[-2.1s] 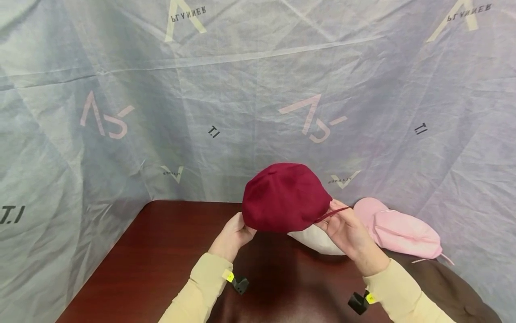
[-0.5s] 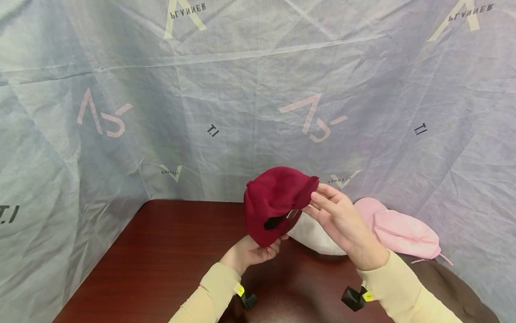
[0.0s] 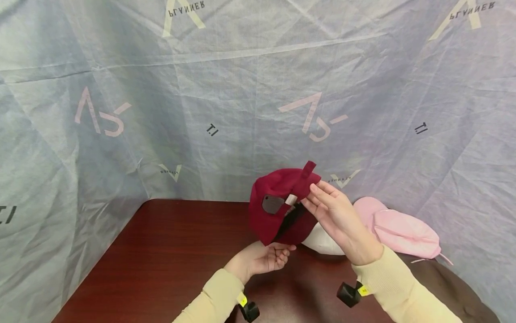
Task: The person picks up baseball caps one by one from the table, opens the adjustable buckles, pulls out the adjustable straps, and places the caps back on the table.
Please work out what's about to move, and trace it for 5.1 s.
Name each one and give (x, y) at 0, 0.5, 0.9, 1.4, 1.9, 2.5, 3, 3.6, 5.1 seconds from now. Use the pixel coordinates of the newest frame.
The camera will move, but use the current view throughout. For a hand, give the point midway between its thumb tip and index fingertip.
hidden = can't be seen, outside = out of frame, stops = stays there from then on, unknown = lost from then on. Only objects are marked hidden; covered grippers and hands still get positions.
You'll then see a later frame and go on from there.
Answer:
dark red baseball cap: (283, 206) (288, 215) (289, 217) (289, 221) (284, 225) (281, 232) (276, 237) (272, 242) (283, 231)
left hand: (291, 247) (301, 261) (287, 261) (254, 200) (272, 172) (291, 179) (292, 178) (294, 179) (289, 191)
right hand: (310, 184) (310, 180) (310, 180) (306, 184) (303, 187) (297, 190) (296, 194) (292, 195) (302, 189)

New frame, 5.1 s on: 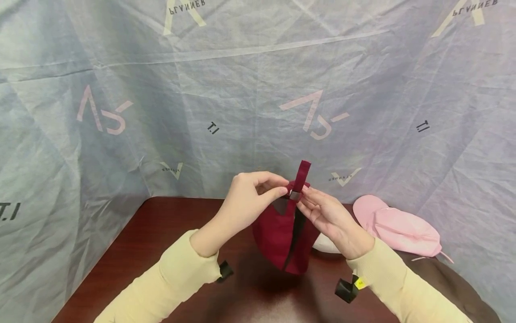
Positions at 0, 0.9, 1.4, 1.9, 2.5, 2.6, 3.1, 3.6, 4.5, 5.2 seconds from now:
dark red baseball cap: (283, 230) (280, 213) (275, 211) (272, 208) (268, 207) (268, 207) (267, 208) (267, 209) (276, 207) (275, 208)
left hand: (290, 189) (307, 230) (290, 214) (277, 205) (274, 206) (273, 207) (271, 208) (270, 211) (262, 216) (266, 212)
right hand: (303, 187) (306, 183) (304, 183) (300, 181) (297, 184) (296, 184) (294, 185) (297, 183) (305, 176) (302, 178)

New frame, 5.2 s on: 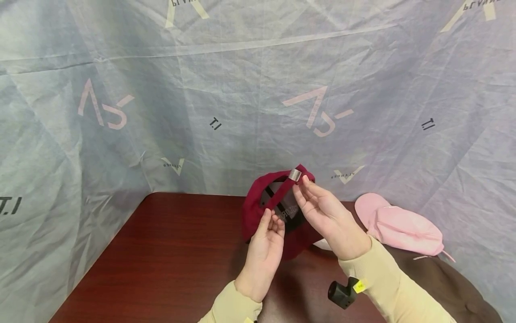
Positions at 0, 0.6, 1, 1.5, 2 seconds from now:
left hand: (269, 210) (267, 216) (268, 223) (267, 233) (270, 253)

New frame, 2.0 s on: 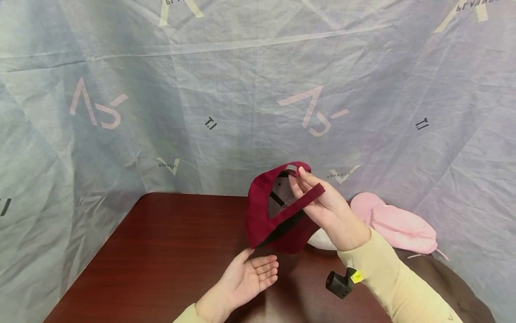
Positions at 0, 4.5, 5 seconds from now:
dark red baseball cap: (279, 208) (201, 221) (188, 225)
right hand: (302, 168) (235, 220) (219, 227)

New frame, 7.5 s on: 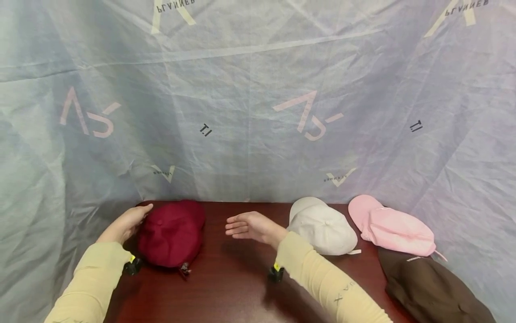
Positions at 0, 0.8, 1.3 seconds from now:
right hand: (231, 221) (274, 203) (308, 204)

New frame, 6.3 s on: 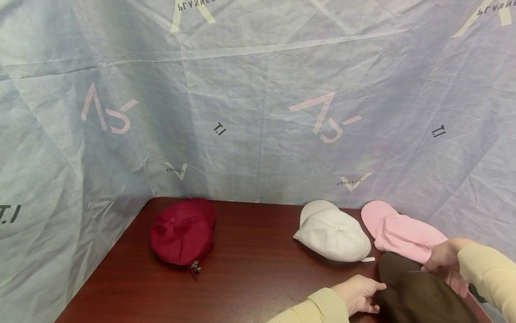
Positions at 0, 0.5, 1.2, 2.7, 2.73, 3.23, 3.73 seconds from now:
dark brown baseball cap: (421, 295) (415, 296) (410, 297) (378, 267) (376, 266) (353, 256) (328, 248)
left hand: (388, 289) (385, 291) (381, 285) (338, 241) (337, 241) (315, 231) (292, 228)

